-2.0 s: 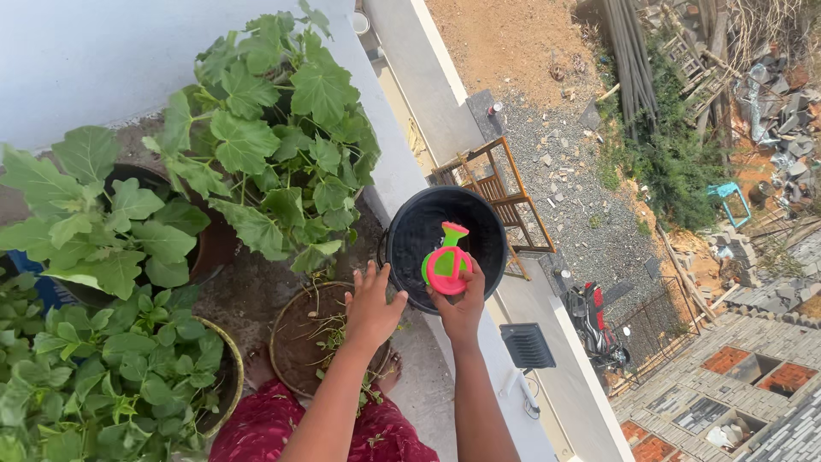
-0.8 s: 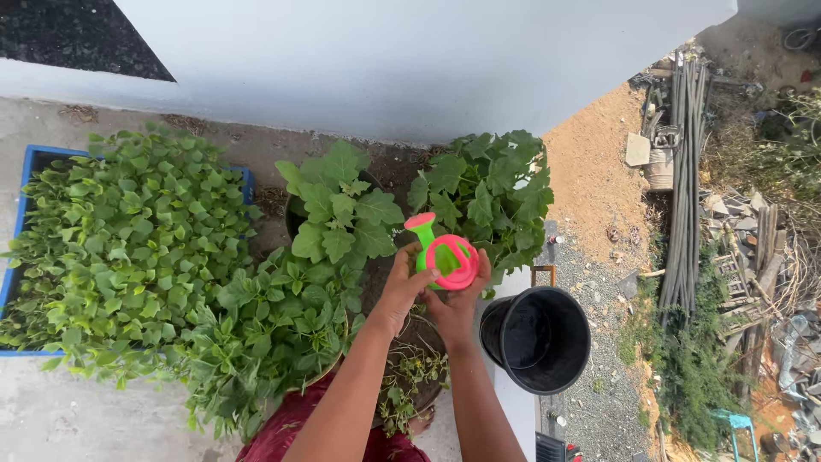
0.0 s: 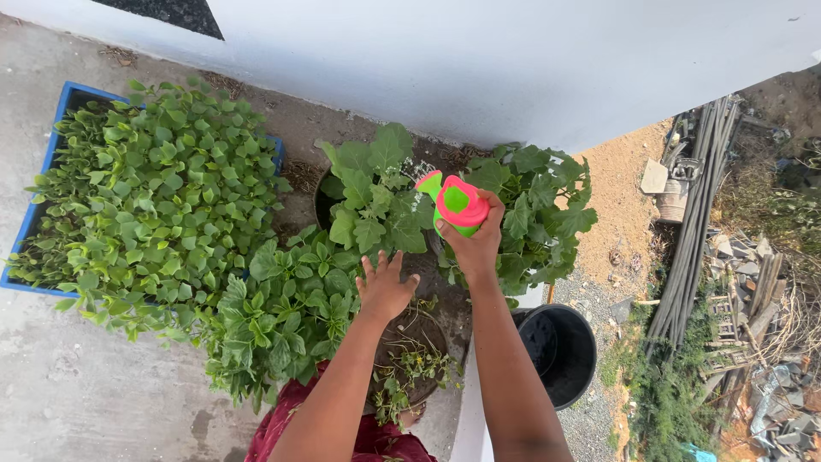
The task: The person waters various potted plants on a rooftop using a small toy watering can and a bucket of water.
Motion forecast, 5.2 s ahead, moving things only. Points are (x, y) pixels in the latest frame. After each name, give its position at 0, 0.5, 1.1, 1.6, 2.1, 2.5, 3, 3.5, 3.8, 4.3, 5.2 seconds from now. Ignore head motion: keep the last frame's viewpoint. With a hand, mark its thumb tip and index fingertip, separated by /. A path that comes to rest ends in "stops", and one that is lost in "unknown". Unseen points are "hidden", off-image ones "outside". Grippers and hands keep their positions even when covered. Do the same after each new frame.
green and pink toy watering can: (460, 208) (453, 192) (453, 174) (423, 159) (445, 127) (466, 140) (444, 150) (413, 147) (406, 145) (441, 255) (456, 352)
left hand: (417, 278)/(397, 251) (414, 271)/(391, 247) (411, 255)/(385, 235) (381, 252)/(358, 230) (365, 249)/(345, 227) (364, 249)/(344, 228) (365, 249)/(348, 228) (358, 247)/(340, 225) (356, 249)/(334, 225) (379, 282)/(346, 238) (407, 344)/(406, 298)
right hand: (439, 221)/(477, 194) (433, 209)/(469, 174) (443, 198)/(464, 153) (411, 184)/(434, 135) (427, 143)/(460, 101) (448, 154)/(483, 115) (427, 169)/(460, 120) (409, 178)/(412, 112) (412, 170)/(395, 124) (440, 260)/(467, 256) (457, 356)/(468, 356)

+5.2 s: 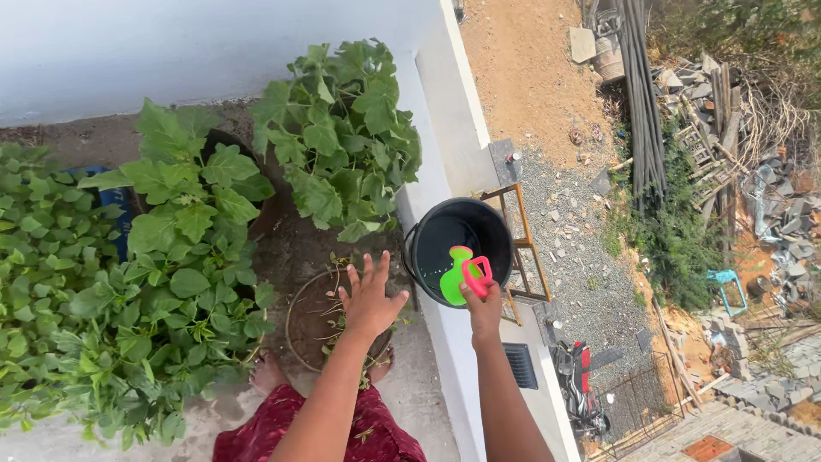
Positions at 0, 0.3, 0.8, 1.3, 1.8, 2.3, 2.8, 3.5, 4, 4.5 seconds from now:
green and pink toy watering can: (463, 280) (448, 276) (435, 270) (417, 261) (418, 255) (438, 256) (415, 269) (384, 214) (359, 161) (347, 119)
left hand: (406, 296)/(384, 252) (397, 303)/(381, 266) (389, 303)/(382, 271) (391, 300)/(377, 274) (391, 295)/(381, 277) (400, 287)/(391, 264) (399, 263)/(389, 241) (342, 214)/(372, 221) (344, 222)/(330, 209) (349, 224)/(324, 207)
right hand: (465, 283)/(477, 278) (437, 283)/(452, 277) (425, 284)/(440, 270) (410, 281)/(419, 257) (409, 275)/(423, 259) (425, 268)/(447, 255) (410, 298)/(430, 264) (356, 246)/(414, 191) (344, 188)/(379, 119) (329, 148)/(368, 78)

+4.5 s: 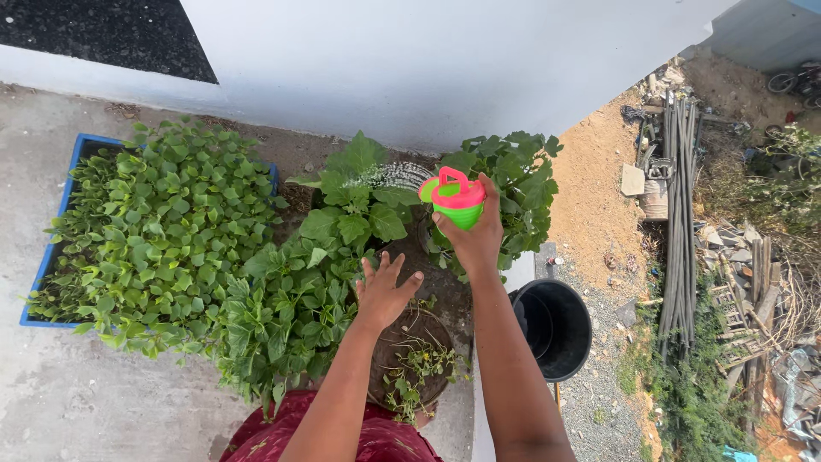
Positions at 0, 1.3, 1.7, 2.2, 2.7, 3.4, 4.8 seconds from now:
green and pink toy watering can: (457, 200) (460, 191) (450, 185) (438, 189) (491, 250) (509, 333) (448, 299)
left hand: (421, 277)/(400, 255) (417, 277)/(393, 254) (415, 277)/(391, 256) (413, 279)/(388, 258) (421, 295)/(379, 256) (426, 316)/(404, 264) (418, 326)/(416, 293)
right hand: (436, 216)/(482, 176) (444, 211)/(482, 154) (435, 210)/(466, 146) (428, 223)/(446, 153) (482, 251)/(517, 255) (517, 346)/(528, 340) (432, 311)/(454, 294)

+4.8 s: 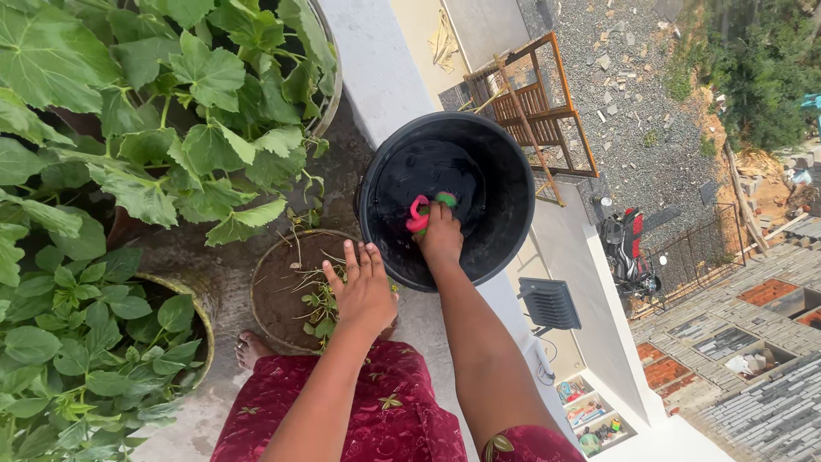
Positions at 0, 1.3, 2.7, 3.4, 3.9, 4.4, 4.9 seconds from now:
green and pink toy watering can: (428, 213) (450, 310) (32, 335) outside outside outside hidden
left hand: (392, 293)/(367, 245) (402, 312)/(388, 265) (151, 418)/(123, 360) (124, 396)/(96, 345) (116, 398)/(83, 347) (125, 416)/(61, 366) (123, 410)/(57, 363)
right hand: (414, 240)/(434, 202) (424, 337)/(470, 321) outside/(44, 239) outside outside outside unknown

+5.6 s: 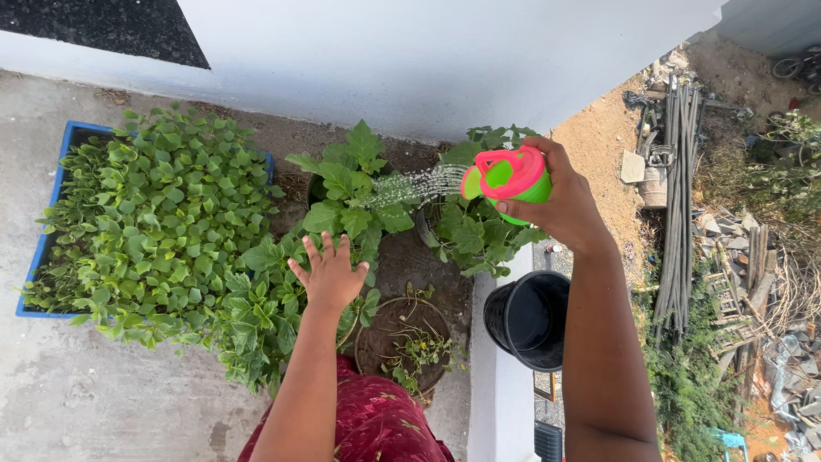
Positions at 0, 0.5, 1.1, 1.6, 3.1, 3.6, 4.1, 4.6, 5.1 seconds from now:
green and pink toy watering can: (514, 180) (506, 168) (453, 166) (461, 185) (477, 351) (459, 337) (458, 332) (454, 333) (470, 341)
left hand: (363, 265)/(342, 237) (362, 266)/(339, 238) (363, 268)/(340, 240) (363, 276)/(324, 232) (436, 359)/(436, 320) (423, 354)/(431, 316) (421, 356)/(429, 321) (421, 356)/(431, 320) (440, 342)/(430, 319)
right hand: (494, 209)/(527, 142) (487, 200)/(516, 131) (447, 206)/(445, 125) (446, 195)/(489, 165) (468, 356)/(486, 351) (443, 346)/(467, 332) (443, 344)/(463, 329) (439, 346)/(458, 334) (453, 350)/(470, 345)

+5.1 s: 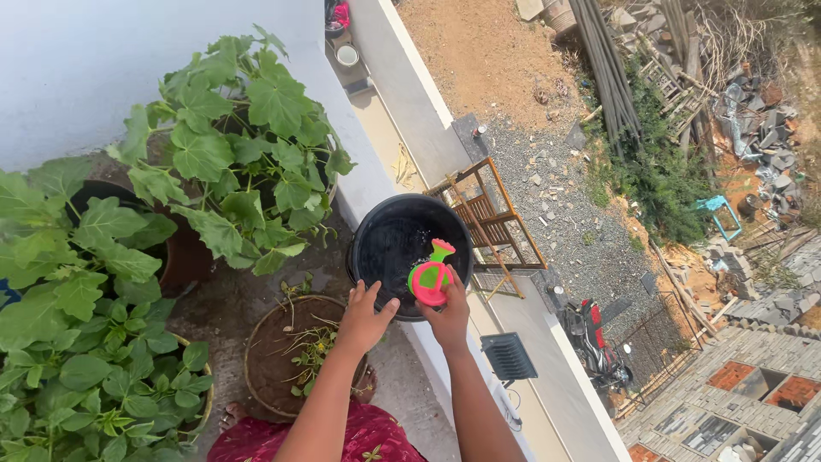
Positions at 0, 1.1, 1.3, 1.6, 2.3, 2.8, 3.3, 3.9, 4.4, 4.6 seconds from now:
green and pink toy watering can: (431, 280) (486, 242) (432, 216) (376, 205) (294, 151) (279, 119) (297, 141) (308, 180) (334, 175) (341, 162)
left hand: (398, 301)/(376, 280) (469, 252)/(438, 218) (409, 244)/(381, 219) (344, 285)/(289, 259) (299, 308)/(248, 283) (295, 310)/(242, 284) (291, 310)/(232, 284) (294, 323)/(227, 289) stops
right hand: (417, 301)/(433, 285) (473, 317)/(544, 216) (414, 264)/(470, 181) (359, 241)/(403, 161) (280, 190)/(311, 108) (267, 159)/(294, 75) (285, 182)/(306, 88) (300, 225)/(306, 118) (332, 224)/(325, 110) (342, 212)/(330, 98)

